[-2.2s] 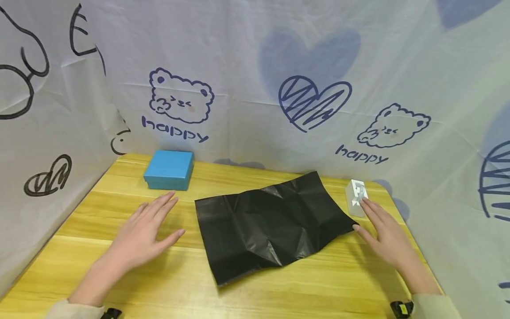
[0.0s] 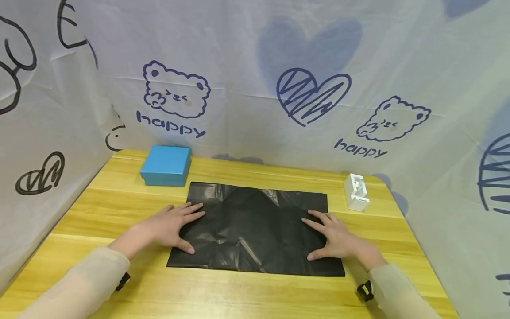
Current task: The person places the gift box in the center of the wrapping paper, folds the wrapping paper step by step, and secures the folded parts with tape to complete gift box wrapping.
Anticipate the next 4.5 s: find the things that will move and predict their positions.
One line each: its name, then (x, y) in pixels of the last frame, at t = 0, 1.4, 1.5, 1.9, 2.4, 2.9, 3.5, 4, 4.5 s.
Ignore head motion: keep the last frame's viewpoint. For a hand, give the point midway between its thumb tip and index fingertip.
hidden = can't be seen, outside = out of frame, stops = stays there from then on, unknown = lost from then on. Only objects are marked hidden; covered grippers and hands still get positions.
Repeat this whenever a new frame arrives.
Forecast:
left hand: (203, 227) (202, 216) (200, 211) (189, 185) (170, 170) (159, 162) (157, 163) (157, 164) (157, 156)
right hand: (300, 232) (300, 227) (299, 221) (275, 193) (224, 172) (197, 168) (186, 170) (186, 169) (188, 162)

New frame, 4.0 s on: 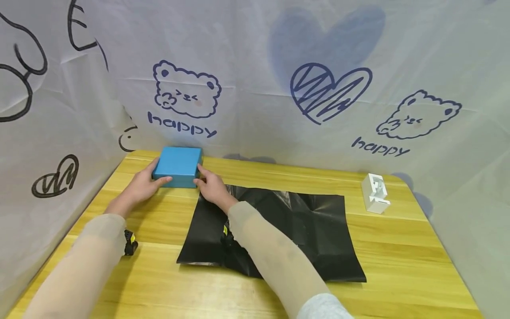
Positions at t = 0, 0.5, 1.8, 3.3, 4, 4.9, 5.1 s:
blue gift box: (178, 167) (177, 160) (256, 177) (286, 230) (287, 233) (285, 238) (285, 238)
left hand: (169, 165) (168, 157) (234, 179) (258, 222) (257, 222) (271, 226) (271, 226)
right hand: (198, 170) (200, 163) (275, 182) (296, 228) (296, 229) (344, 226) (346, 228)

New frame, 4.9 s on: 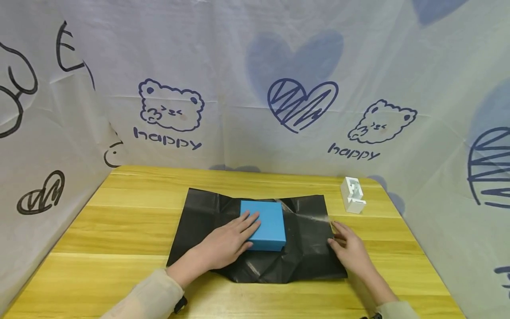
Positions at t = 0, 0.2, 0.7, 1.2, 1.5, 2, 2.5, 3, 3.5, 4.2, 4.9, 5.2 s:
black wrapping paper: (258, 236) (258, 236) (257, 236) (253, 236) (251, 236) (247, 235) stops
right hand: (325, 226) (327, 228) (322, 213) (303, 210) (293, 210) (273, 220) (263, 229) (276, 225) (274, 230) (276, 239) (282, 247) (276, 248)

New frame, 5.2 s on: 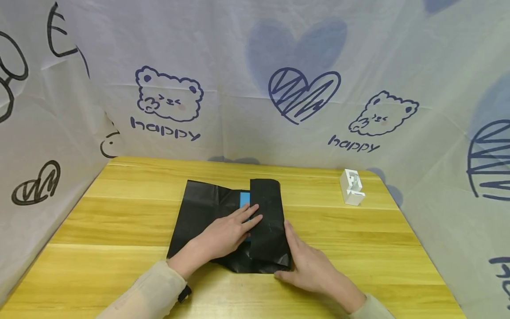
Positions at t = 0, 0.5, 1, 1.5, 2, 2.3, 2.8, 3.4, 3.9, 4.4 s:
right hand: (276, 240) (281, 234) (281, 236) (282, 236) (286, 255) (287, 258) (290, 261) (289, 266) (285, 240) (282, 243)

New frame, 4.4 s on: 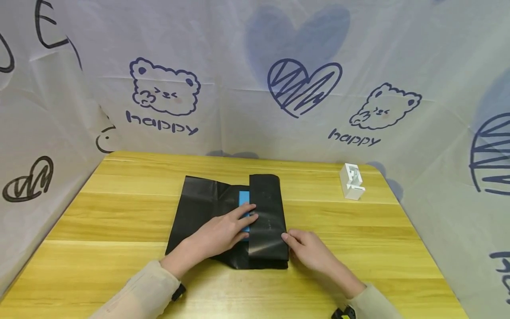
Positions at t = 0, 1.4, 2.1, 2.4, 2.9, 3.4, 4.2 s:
right hand: (282, 239) (289, 245) (278, 189) (274, 184) (275, 182) (276, 177) (270, 213)

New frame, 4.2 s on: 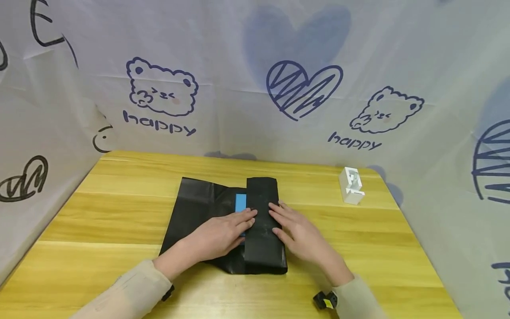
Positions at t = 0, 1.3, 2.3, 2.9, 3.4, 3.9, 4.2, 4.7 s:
black wrapping paper: (242, 226) (241, 227) (242, 224) (254, 220) (257, 221) stops
left hand: (249, 227) (179, 206) (179, 218) (220, 200) (249, 200) (267, 211) (259, 216) (259, 218)

